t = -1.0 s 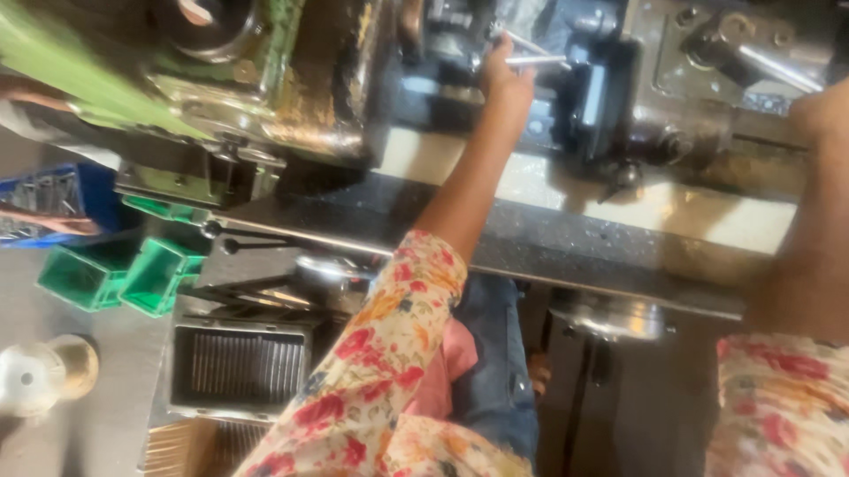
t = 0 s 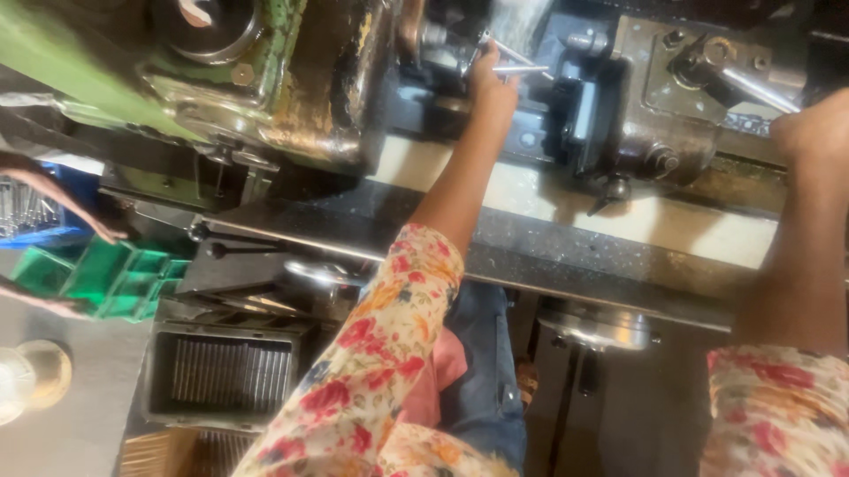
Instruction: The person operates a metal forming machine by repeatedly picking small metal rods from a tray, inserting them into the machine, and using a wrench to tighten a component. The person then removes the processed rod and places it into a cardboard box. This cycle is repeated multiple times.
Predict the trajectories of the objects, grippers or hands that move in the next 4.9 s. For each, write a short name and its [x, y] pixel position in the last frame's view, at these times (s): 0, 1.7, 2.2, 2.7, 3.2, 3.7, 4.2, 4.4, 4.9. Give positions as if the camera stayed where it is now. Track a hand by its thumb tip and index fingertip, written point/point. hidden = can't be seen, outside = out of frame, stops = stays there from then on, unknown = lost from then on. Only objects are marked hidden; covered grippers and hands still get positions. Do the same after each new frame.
steel rod with clamp collar: [517, 69] [523, 65] [466, 266] [461, 367] [449, 394] [444, 416] [426, 397] [432, 381] [430, 372]
left hand: [502, 30]/[499, 20] [516, 38]/[508, 34] [453, 257]/[460, 231] [445, 360]/[469, 306] [445, 395]/[437, 346] [427, 417]/[443, 364] [430, 389]/[430, 351] [439, 366]/[435, 332] [441, 352]/[438, 303]
right hand: [778, 128]/[798, 126] [694, 340]/[717, 336] [576, 244]/[586, 252] [542, 336]/[541, 337] [566, 321]/[560, 328] [556, 330]/[554, 334] [545, 331]/[540, 340] [542, 333]/[539, 344] [526, 331]/[524, 344]

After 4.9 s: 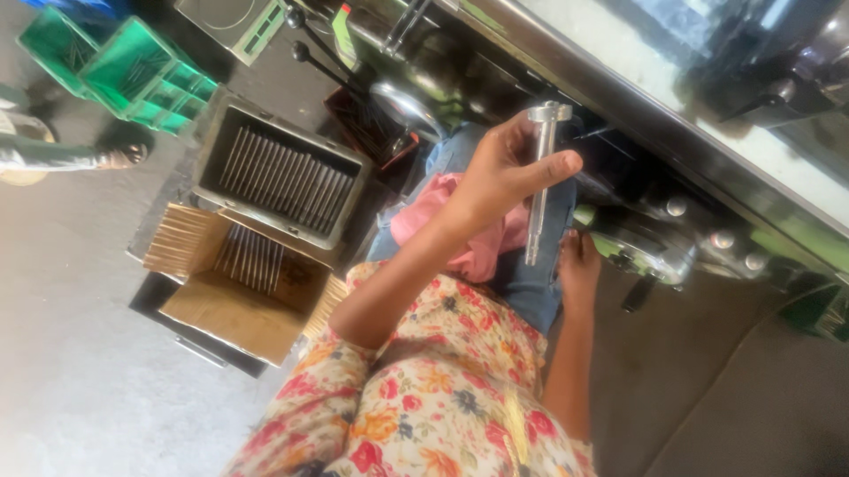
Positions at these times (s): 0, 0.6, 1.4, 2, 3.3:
steel rod with clamp collar: [540, 186] [533, 186] [505, 195] [480, 195] [471, 188]
left hand: [574, 159]/[571, 125] [574, 156]/[544, 155] [511, 131]/[520, 169] [501, 190]/[506, 195] [464, 180]/[494, 180]
right hand: [572, 232]/[563, 245] [557, 222]/[545, 234] [555, 211]/[535, 211] [537, 193]/[518, 197] [506, 195]/[512, 205]

